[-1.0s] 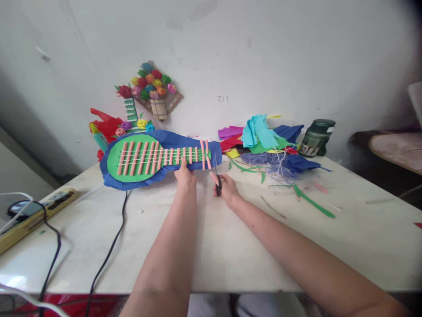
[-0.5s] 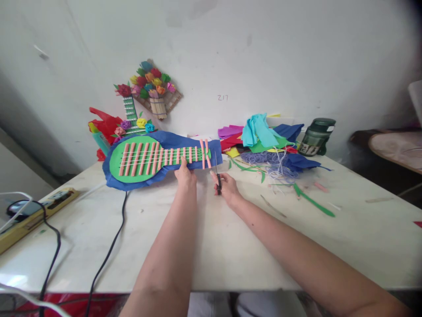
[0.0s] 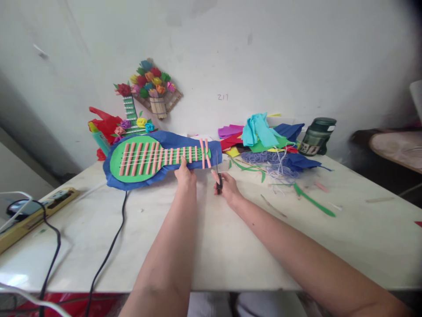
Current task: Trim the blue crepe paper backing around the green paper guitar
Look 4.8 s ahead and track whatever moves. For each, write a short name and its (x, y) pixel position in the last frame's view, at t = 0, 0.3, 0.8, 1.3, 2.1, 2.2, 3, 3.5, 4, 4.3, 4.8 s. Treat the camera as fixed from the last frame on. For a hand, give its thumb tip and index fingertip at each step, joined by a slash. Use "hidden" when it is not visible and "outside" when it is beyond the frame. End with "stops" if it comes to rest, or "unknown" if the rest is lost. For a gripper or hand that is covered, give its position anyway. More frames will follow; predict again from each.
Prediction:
green paper guitar with blue crepe backing: (159, 158) (159, 158) (160, 158) (160, 159) (166, 155) (167, 155) (167, 155) (166, 156) (171, 155) stops
black-handled scissors: (218, 178) (218, 177) (219, 178) (220, 176) (223, 175) (224, 174) stops
left hand: (182, 154)/(176, 153) (182, 154)/(176, 153) (180, 153)/(176, 153) (181, 154)/(176, 153) (186, 153)/(180, 150) (186, 153)/(180, 151) (188, 155)/(181, 151) (188, 157)/(179, 152) stops
right hand: (210, 171)/(216, 178) (210, 171)/(216, 178) (210, 173)/(216, 179) (211, 173)/(217, 178) (215, 168)/(221, 176) (216, 168)/(222, 176) (215, 168)/(220, 177) (214, 171)/(220, 176) (218, 167)/(222, 176) stops

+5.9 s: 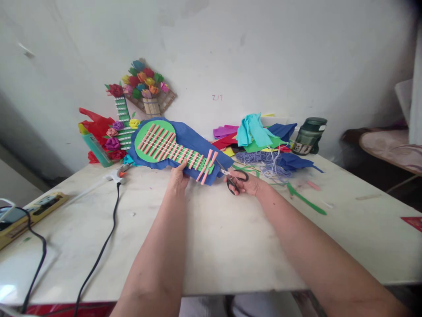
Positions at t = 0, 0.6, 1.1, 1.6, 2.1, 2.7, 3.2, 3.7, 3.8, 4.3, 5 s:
green paper guitar with blue crepe backing: (173, 151) (177, 151) (173, 152) (172, 152) (171, 152) (171, 153) (174, 153) (180, 151) (181, 150) (179, 152) (183, 149)

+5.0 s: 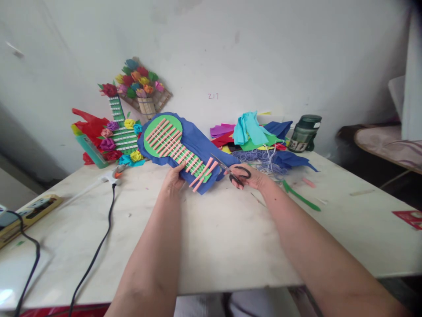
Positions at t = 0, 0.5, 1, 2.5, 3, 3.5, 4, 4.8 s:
green paper guitar with blue crepe backing: (178, 149) (176, 146) (178, 146) (180, 146) (182, 148) (185, 149) (184, 150) (188, 151)
left hand: (187, 163)/(184, 155) (187, 162)/(182, 153) (189, 162)/(185, 154) (191, 164)/(187, 155) (192, 164)/(188, 156) (194, 165)/(191, 156) (193, 165)/(189, 157) (196, 166)/(194, 158)
right hand: (229, 170)/(227, 176) (230, 173)/(227, 179) (228, 173)/(226, 178) (224, 175)/(229, 179) (225, 175)/(231, 179) (222, 174)/(228, 179) stops

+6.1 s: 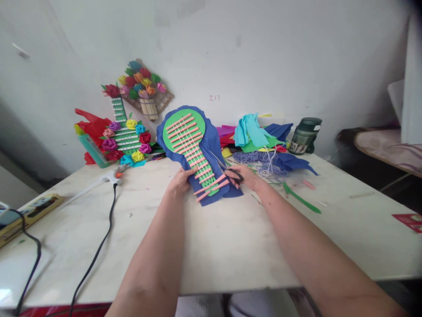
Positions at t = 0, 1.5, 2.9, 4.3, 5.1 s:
green paper guitar with blue crepe backing: (193, 152) (197, 154) (198, 154) (199, 156) (200, 158)

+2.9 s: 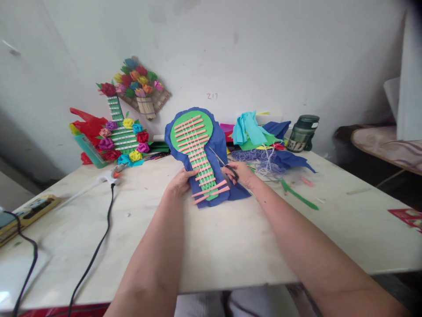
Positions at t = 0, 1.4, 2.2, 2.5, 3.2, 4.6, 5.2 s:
green paper guitar with blue crepe backing: (196, 153) (198, 155) (198, 157) (200, 158) (200, 159) (201, 160) (203, 161)
right hand: (220, 170)/(225, 174) (220, 170)/(225, 174) (229, 167)/(227, 174) (229, 168)/(227, 176) (229, 170)/(229, 176) (226, 172)/(230, 176) (225, 172)/(229, 177)

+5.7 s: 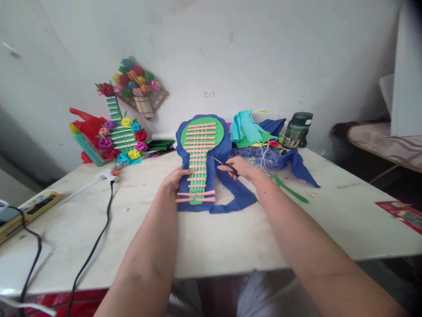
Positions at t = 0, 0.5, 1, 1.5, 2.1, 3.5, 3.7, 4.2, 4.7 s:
green paper guitar with blue crepe backing: (198, 158) (194, 154) (194, 152) (194, 153) (208, 159) (212, 135) (211, 133) (199, 146) (189, 147)
black-handled scissors: (226, 166) (226, 165) (228, 164) (239, 154) (247, 150) (248, 147) (238, 151) (230, 157) (230, 158)
left hand: (196, 173)/(199, 164) (196, 170)/(196, 161) (197, 169)/(198, 161) (196, 169)/(198, 163) (203, 174)/(207, 168) (187, 157)/(193, 157) (199, 158)/(201, 157) (188, 154)/(188, 154) (179, 155)/(176, 151)
right hand: (216, 168)/(228, 173) (221, 164)/(224, 173) (223, 162)/(224, 171) (235, 151)/(233, 154) (240, 139)/(245, 143) (244, 138)/(247, 135) (239, 139)/(239, 139) (226, 150)/(228, 153) (224, 148)/(226, 153)

